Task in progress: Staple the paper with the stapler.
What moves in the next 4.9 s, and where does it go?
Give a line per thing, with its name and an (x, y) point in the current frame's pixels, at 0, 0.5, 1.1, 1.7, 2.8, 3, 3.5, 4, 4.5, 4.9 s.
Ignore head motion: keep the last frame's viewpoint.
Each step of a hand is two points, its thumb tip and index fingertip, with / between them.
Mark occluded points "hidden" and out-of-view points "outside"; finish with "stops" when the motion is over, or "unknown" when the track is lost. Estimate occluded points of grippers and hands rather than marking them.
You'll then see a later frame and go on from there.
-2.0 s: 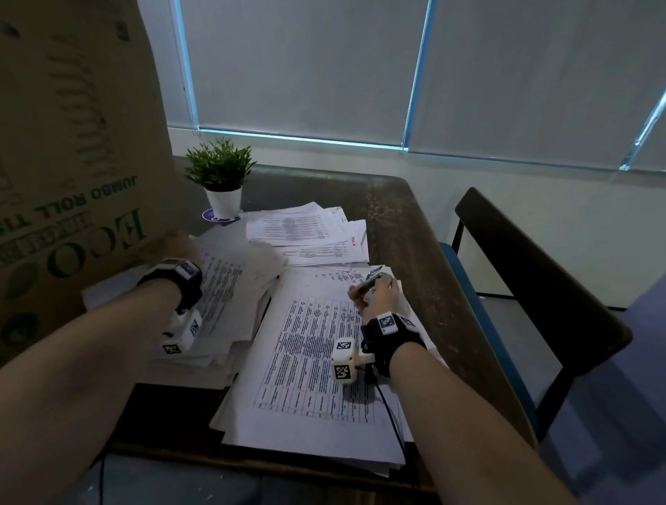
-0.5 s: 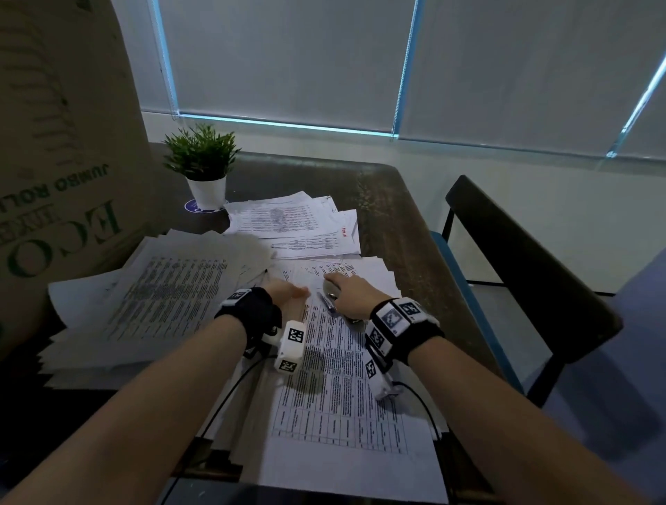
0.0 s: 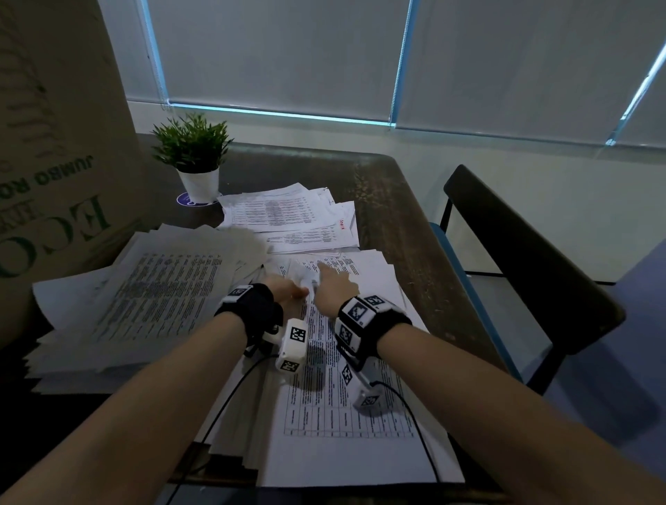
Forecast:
small metal stapler: (317, 285) (315, 275) (378, 277) (399, 283) (384, 267) (378, 275) (381, 278) (373, 281) (358, 282) (329, 296)
printed paper set: (343, 370) (339, 369) (340, 366) (348, 371) (283, 282) (202, 275) (177, 300) stops
printed paper set: hidden hidden hidden hidden (349, 331) (349, 331) (349, 331) (350, 318) (392, 435) (375, 413)
left hand: (307, 292)/(291, 291) (302, 292)/(294, 290) (311, 294)/(294, 293) (313, 283)/(316, 290) (242, 236)/(235, 232) (167, 219)/(160, 218) (297, 270)/(275, 272) (296, 259)/(290, 244) (306, 308)/(302, 281) (305, 295)/(298, 293)
right hand: (315, 281)/(320, 261) (313, 283)/(312, 278) (385, 279)/(386, 265) (409, 279)/(416, 264) (390, 271)/(391, 249) (385, 278)/(385, 265) (389, 279)/(387, 269) (383, 276)/(381, 265) (359, 276)/(359, 257) (326, 298)/(319, 273)

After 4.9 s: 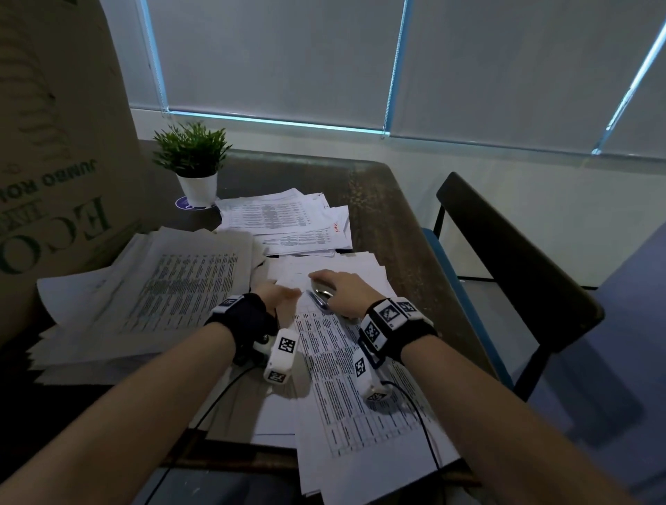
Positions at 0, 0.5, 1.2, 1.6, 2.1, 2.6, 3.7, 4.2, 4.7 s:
small metal stapler: (322, 295) (313, 300) (308, 297) (335, 279) (380, 282) (379, 283) (378, 284) (365, 267) (360, 280)
printed paper set: (352, 375) (338, 369) (338, 367) (345, 373) (355, 379) (367, 392) (365, 385) (283, 320) (177, 300)
left hand: (299, 295)/(292, 293) (301, 296)/(290, 301) (301, 295)/(287, 298) (302, 295)/(288, 295) (289, 274)/(296, 262) (337, 293)/(330, 289) (325, 301)/(321, 288) (253, 267)/(241, 251) (195, 234)/(194, 215)
right hand: (318, 295)/(312, 272) (311, 299)/(303, 280) (309, 296)/(304, 293) (340, 287)/(326, 273) (385, 280)/(402, 269) (384, 280)/(397, 269) (382, 281)/(395, 268) (371, 265)/(384, 249) (365, 280)/(375, 266)

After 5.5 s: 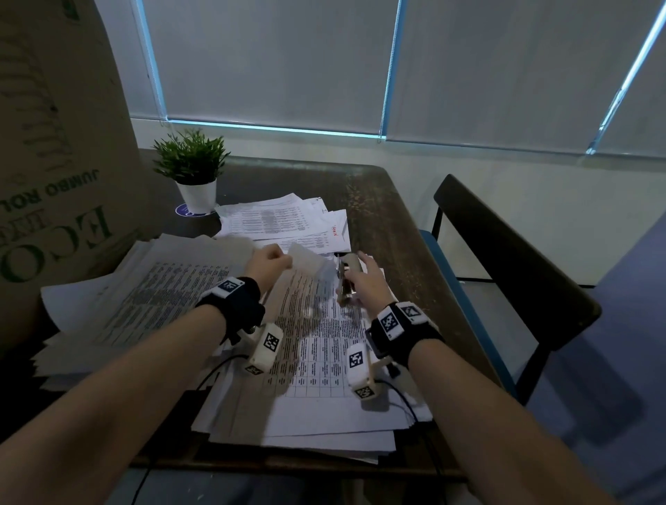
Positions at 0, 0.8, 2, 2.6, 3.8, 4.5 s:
small metal stapler: (347, 278) (318, 300) (375, 289) (380, 287) stops
printed paper set: (315, 333) (333, 378) (334, 363) (333, 368) (338, 365) (328, 343)
left hand: (291, 262)/(285, 265) (307, 300)/(289, 299) (294, 285)/(298, 278) (309, 302)/(313, 280) (306, 253)/(319, 294) (295, 279)/(285, 287)
right hand: (347, 272)/(355, 251) (317, 300)/(314, 278) (388, 283)/(395, 269) stops

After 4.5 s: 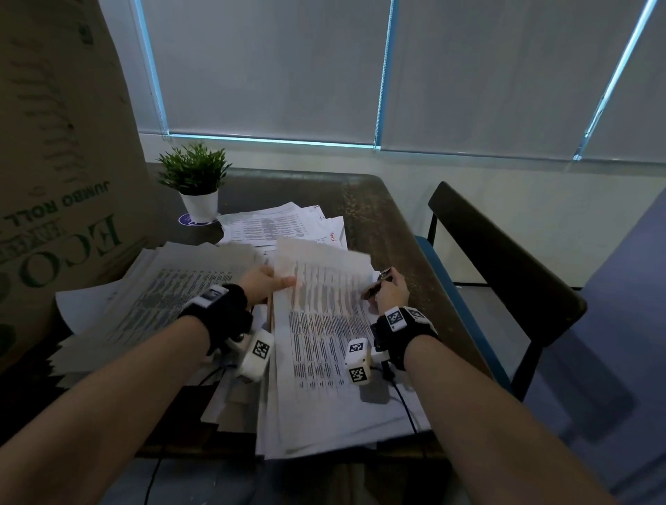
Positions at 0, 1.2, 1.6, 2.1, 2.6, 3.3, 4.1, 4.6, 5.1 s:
small metal stapler: (377, 285) (343, 284) (323, 299) (313, 293) (324, 286) (379, 286) (363, 260) (355, 283) (356, 284)
printed paper set: (328, 338) (189, 288) (189, 288) (189, 288) (189, 288) (189, 288) (189, 288) hidden hidden
printed paper set: hidden (338, 354) (337, 357) (333, 355) (332, 355) (335, 350) (300, 290) (230, 299) (167, 292)
left hand: (296, 280)/(287, 288) (306, 302)/(302, 302) (306, 291)/(291, 294) (302, 296)/(292, 297) (304, 294)/(290, 294) (296, 277)/(302, 275) (279, 267)/(261, 262) (222, 254)/(224, 237) (268, 299)/(281, 277)
right hand: (386, 286)/(389, 268) (346, 282)/(338, 263) (323, 295)/(316, 274) (311, 288)/(306, 275) (331, 280)/(324, 276) (387, 284)/(397, 270) (363, 255)/(373, 255) (362, 279)/(358, 281) (362, 281)/(358, 280)

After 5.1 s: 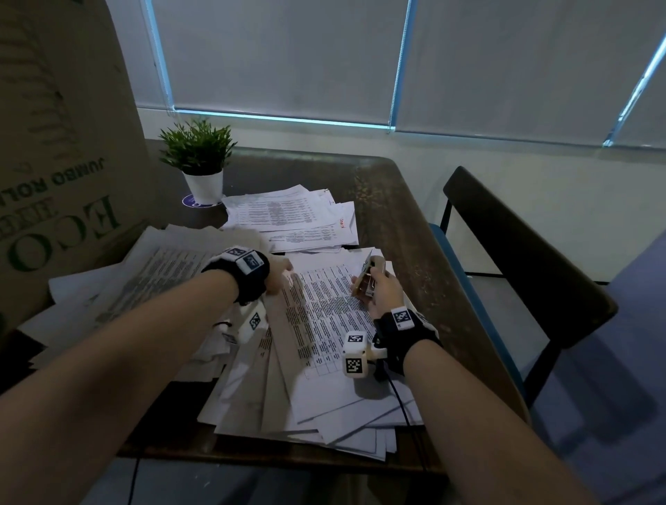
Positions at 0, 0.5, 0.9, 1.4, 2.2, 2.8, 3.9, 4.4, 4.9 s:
small metal stapler: (366, 276) (365, 275) (336, 276) (327, 296) (324, 276) (389, 281) (387, 281) (378, 265) (361, 279)
printed paper set: (323, 318) (327, 319) (352, 358) (351, 362) (349, 362) (349, 355) (355, 356) (312, 280) (205, 282)
left hand: (272, 289)/(287, 266) (285, 267)/(286, 267) (297, 291)/(302, 278) (321, 316)/(309, 276) (317, 312)/(299, 264) (307, 292)/(306, 279) (341, 288)/(323, 287) (288, 245)/(276, 250) (187, 231)/(178, 214)
right hand: (373, 273)/(369, 272) (364, 265)/(364, 269) (332, 268)/(335, 255) (325, 289)/(325, 280) (323, 268)/(335, 259) (404, 277)/(397, 265) (401, 276)/(401, 262) (392, 265)/(386, 249) (376, 274)/(369, 261)

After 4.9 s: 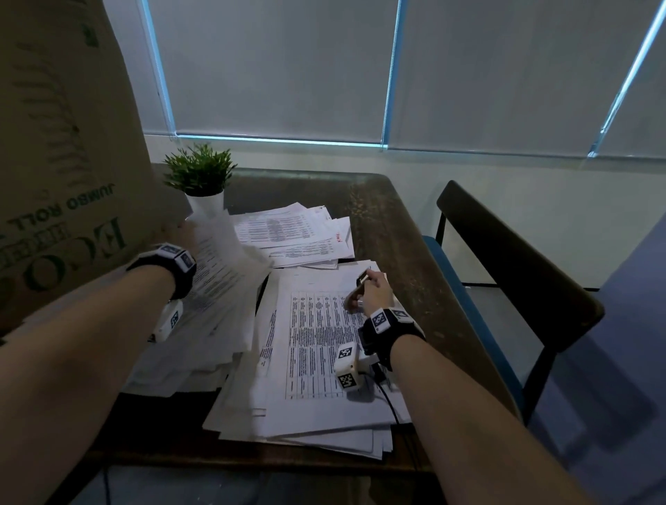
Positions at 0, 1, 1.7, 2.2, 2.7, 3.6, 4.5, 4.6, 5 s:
small metal stapler: (357, 291) (353, 295) (325, 303) (325, 303) (324, 290) (384, 285) (354, 289) stops
printed paper set: (208, 297) (169, 298) (169, 298) (169, 298) (169, 298) (169, 298) hidden hidden hidden
printed paper set: (323, 344) (354, 370) (356, 372) (353, 372) (353, 375) (349, 365) (226, 307) (213, 301) (213, 301)
left hand: (191, 249)/(182, 233) (317, 311)/(298, 309) (316, 298)/(296, 300) (315, 297)/(292, 292) (315, 298)/(289, 292) (319, 321)/(330, 305) unknown
right hand: (371, 285)/(364, 273) (355, 276)/(351, 265) (325, 293)/(319, 283) (331, 297)/(322, 296) (330, 290)/(323, 293) (396, 285)/(398, 270) (363, 278)/(366, 266) stops

